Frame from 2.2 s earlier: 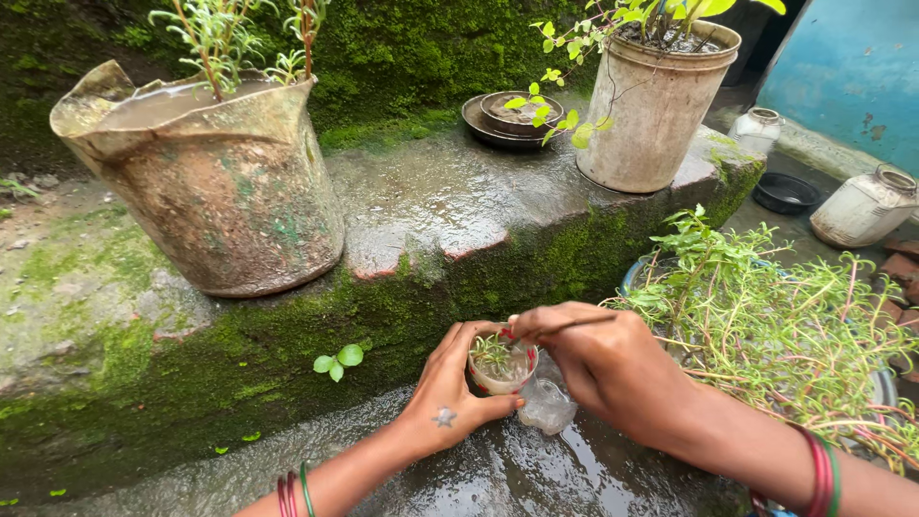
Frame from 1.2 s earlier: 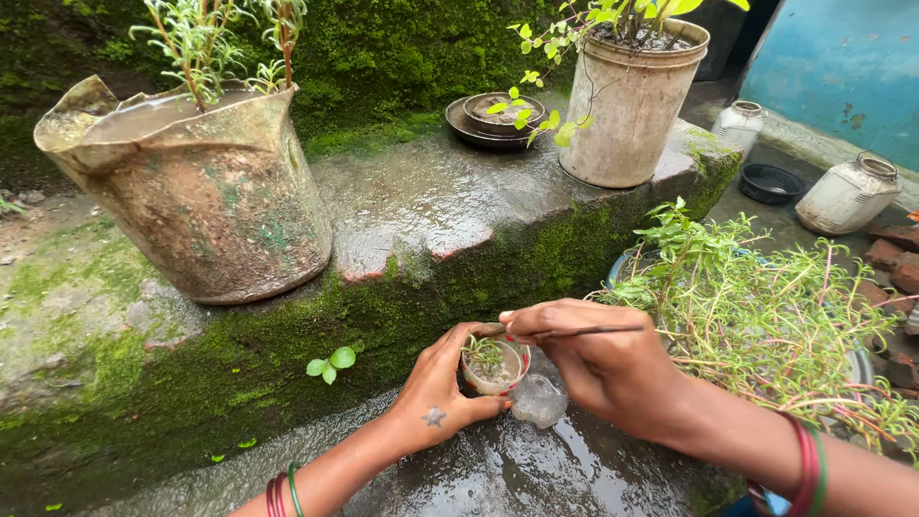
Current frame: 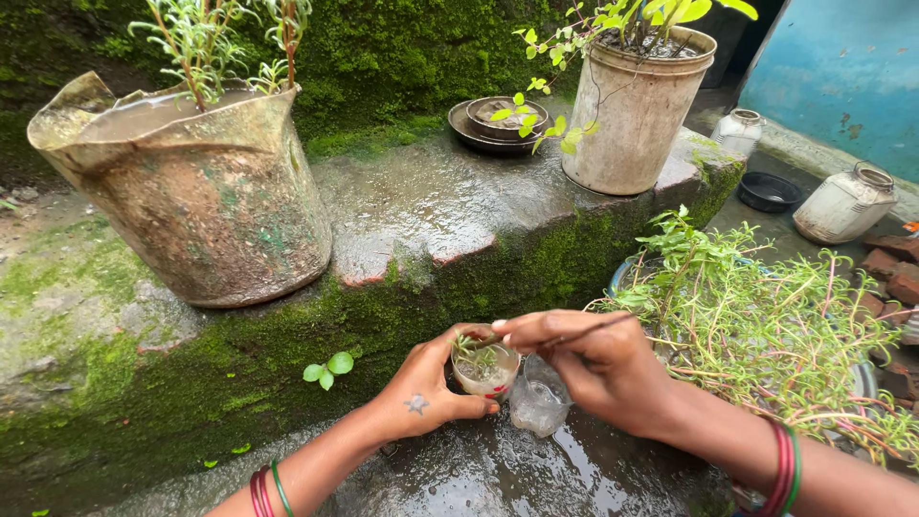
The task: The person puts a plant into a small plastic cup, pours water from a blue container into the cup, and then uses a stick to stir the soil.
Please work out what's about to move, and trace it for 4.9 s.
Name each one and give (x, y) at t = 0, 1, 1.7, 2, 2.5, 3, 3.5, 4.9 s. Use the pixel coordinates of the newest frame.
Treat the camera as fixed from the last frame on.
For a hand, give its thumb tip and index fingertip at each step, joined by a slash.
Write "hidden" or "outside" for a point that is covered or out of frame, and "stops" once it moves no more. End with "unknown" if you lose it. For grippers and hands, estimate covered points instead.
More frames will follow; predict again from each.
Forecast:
thin wooden stick: (560, 337) (579, 325) (562, 293) (558, 292) (552, 301) (553, 316) (558, 283) (549, 302)
right hand: (547, 347)/(517, 340) (570, 338)/(541, 325) (542, 326)/(534, 325) (537, 325)/(527, 323) (534, 326)/(523, 329) (539, 334)/(524, 335) (540, 311)/(527, 313) (537, 332)/(520, 327)

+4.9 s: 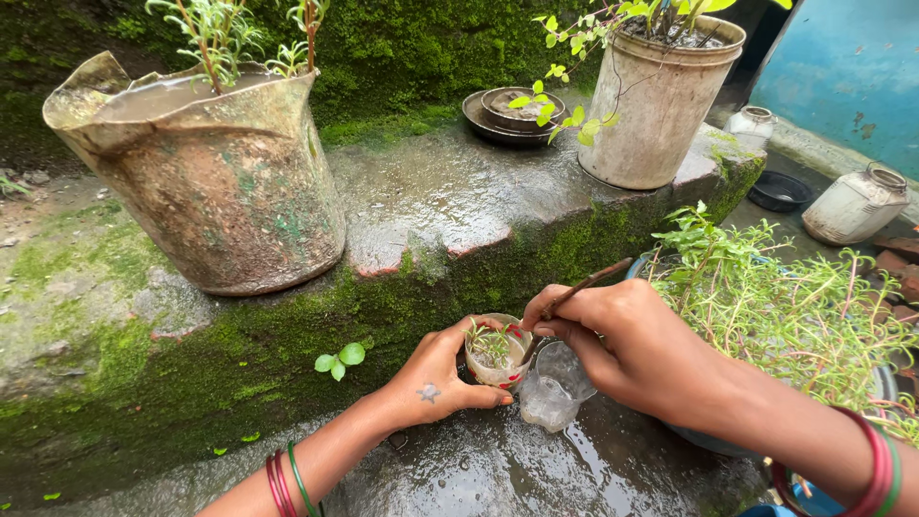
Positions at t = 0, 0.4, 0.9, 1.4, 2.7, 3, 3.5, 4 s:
thin wooden stick: (566, 297) (552, 308) (552, 323) (558, 316) (553, 292) (551, 296) (582, 296) (773, 244)
right hand: (553, 328)/(535, 323) (556, 342)/(525, 334) (562, 352)/(520, 341) (564, 355)/(530, 342) (553, 316)/(529, 316) (538, 329)/(525, 329) (565, 323)/(545, 318) (703, 256)/(674, 237)

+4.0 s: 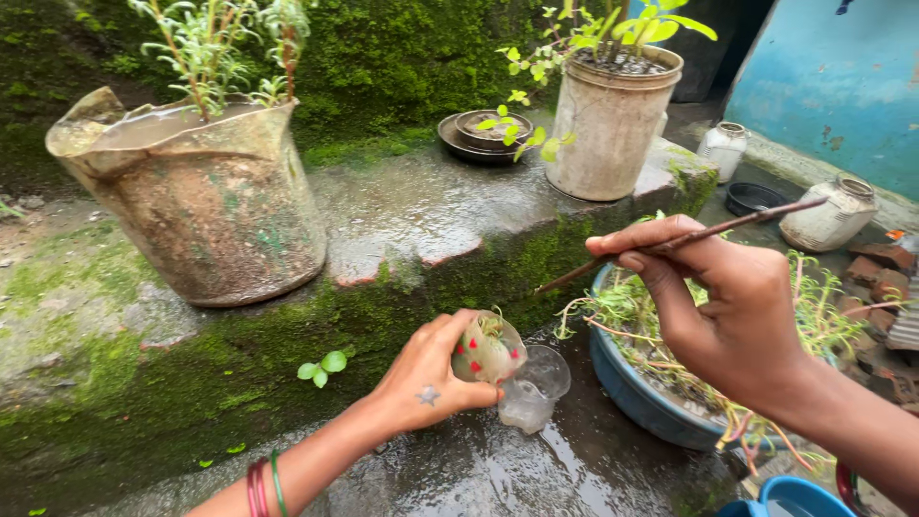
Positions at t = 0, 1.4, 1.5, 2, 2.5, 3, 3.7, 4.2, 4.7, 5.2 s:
bottle planter with red hearts: (488, 350) (520, 305) (519, 282) (435, 144) (428, 152) (435, 165) stops
thin wooden stick: (678, 241) (772, 245) (767, 232) (553, 171) (520, 191) (541, 201) stops
blue plastic mug: (797, 501) (797, 501) (797, 501) (797, 501) (797, 501) (797, 501) (797, 501) outside (848, 513) outside
left hand: (496, 397)/(482, 321) (549, 331)/(498, 285) (554, 313)/(504, 263) (480, 162)/(413, 120) (468, 174)/(391, 113) (481, 206)/(351, 108) outside outside/(782, 493) outside outside
right hand: (636, 255)/(609, 239) (717, 255)/(698, 236) (712, 239)/(698, 218) (578, 163)/(573, 167) (536, 180)/(549, 210) (570, 174)/(568, 206) (902, 420)/(904, 422) outside/(837, 513) outside/(894, 506) outside

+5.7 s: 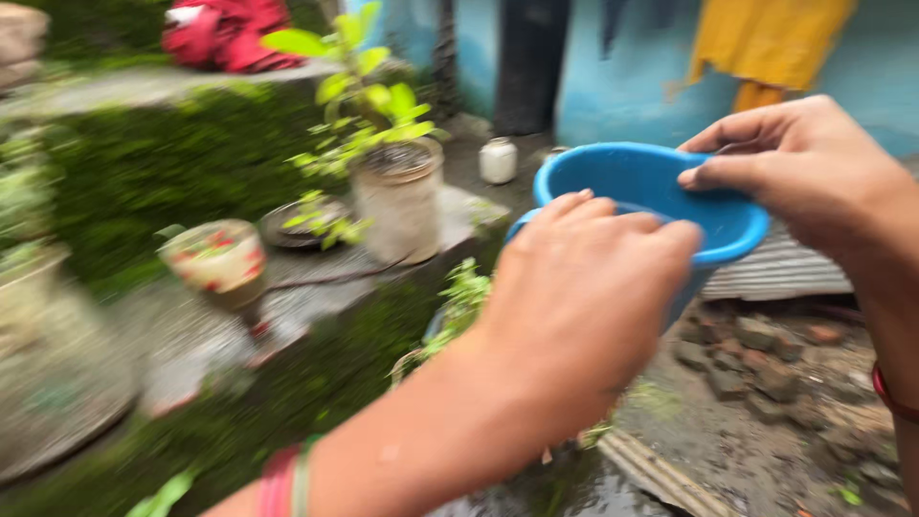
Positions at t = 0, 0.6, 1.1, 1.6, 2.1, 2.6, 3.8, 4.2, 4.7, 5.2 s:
clear plastic bottle-bottom cup: (394, 450) (394, 450) (394, 450) (407, 466) (425, 454) (321, 468) (297, 424) (305, 410) (310, 407) (295, 414)
blue plastic mug: (653, 213) (276, 493) (264, 484) (216, 502) outside stops
left hand: (624, 312)/(657, 280) outside outside outside/(286, 509) (285, 463)/(287, 448) (239, 444)/(249, 391) (291, 481)/(293, 404) (301, 471)/(269, 380) (301, 466)/(259, 372) (278, 482)/(294, 402)
right hand: (693, 179)/(683, 165) (373, 423)/(380, 405) (353, 428)/(361, 407) (421, 467)/(397, 450) (416, 460)/(417, 450) (312, 446)/(302, 447) (315, 460)/(264, 471) (315, 444)/(278, 468) (313, 449)/(270, 448) (316, 447)/(269, 453)

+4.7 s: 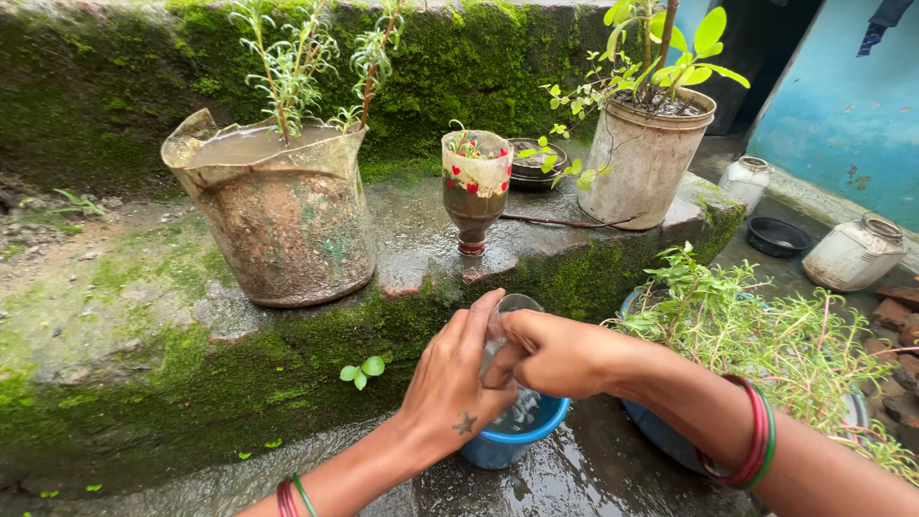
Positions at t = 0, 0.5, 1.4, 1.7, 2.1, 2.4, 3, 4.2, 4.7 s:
clear plastic bottle-bottom cup: (508, 337) (500, 338) (515, 325) (497, 364) (512, 331) (491, 346) (511, 298) (509, 323) (503, 322)
left hand: (511, 388)/(498, 288) (506, 396)/(523, 326) (525, 369)/(511, 317) (514, 408)/(535, 359) (520, 376)/(499, 300) (511, 408)/(530, 345) (515, 321)/(503, 294) (532, 365)/(521, 314) (524, 394)/(521, 315)
right hand: (525, 377)/(480, 361) (531, 377)/(488, 366) (528, 376)/(505, 364) (544, 406)/(523, 392) (498, 369)/(503, 360) (496, 380)/(515, 369) (500, 325)/(493, 309) (516, 369)/(525, 364) (517, 362)/(522, 362)

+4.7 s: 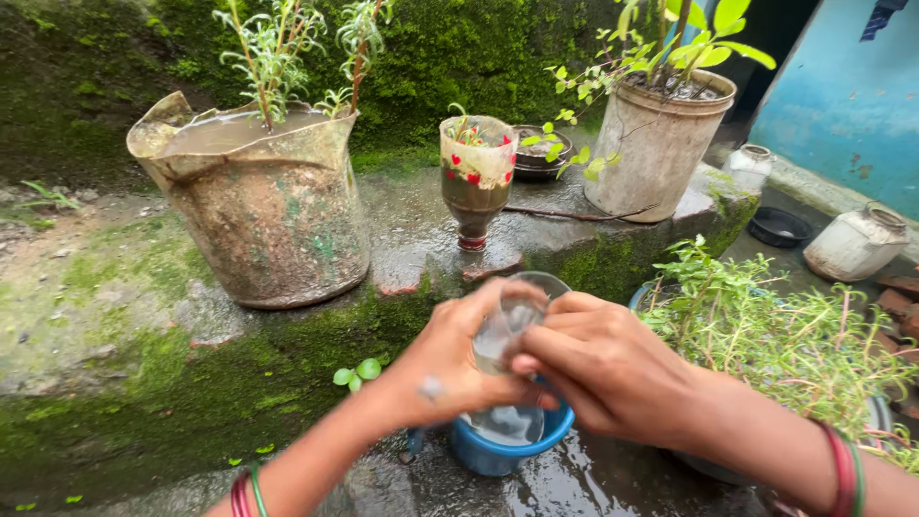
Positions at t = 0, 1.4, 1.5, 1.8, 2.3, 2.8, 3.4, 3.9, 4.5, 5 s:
clear plastic bottle-bottom cup: (511, 323) (534, 339) (527, 332) (510, 359) (513, 296) (514, 328) (542, 339) (555, 349) (543, 357) (531, 360)
left hand: (532, 400)/(529, 313) (511, 355)/(517, 299) (536, 367)/(512, 294) (543, 335)/(519, 318) (509, 297)/(503, 278) (469, 261)/(515, 247) (489, 290)/(531, 337) (499, 308)/(552, 319) (489, 303)/(522, 310) (484, 305)/(516, 314)
right hand: (525, 367)/(531, 367) (548, 307)/(526, 301) (546, 309)/(524, 303) (558, 239)/(539, 257) (515, 301)/(522, 248) (539, 290)/(549, 273) (494, 368)/(557, 307) (499, 382)/(572, 288) (551, 321)/(537, 300) (516, 330)/(547, 319)

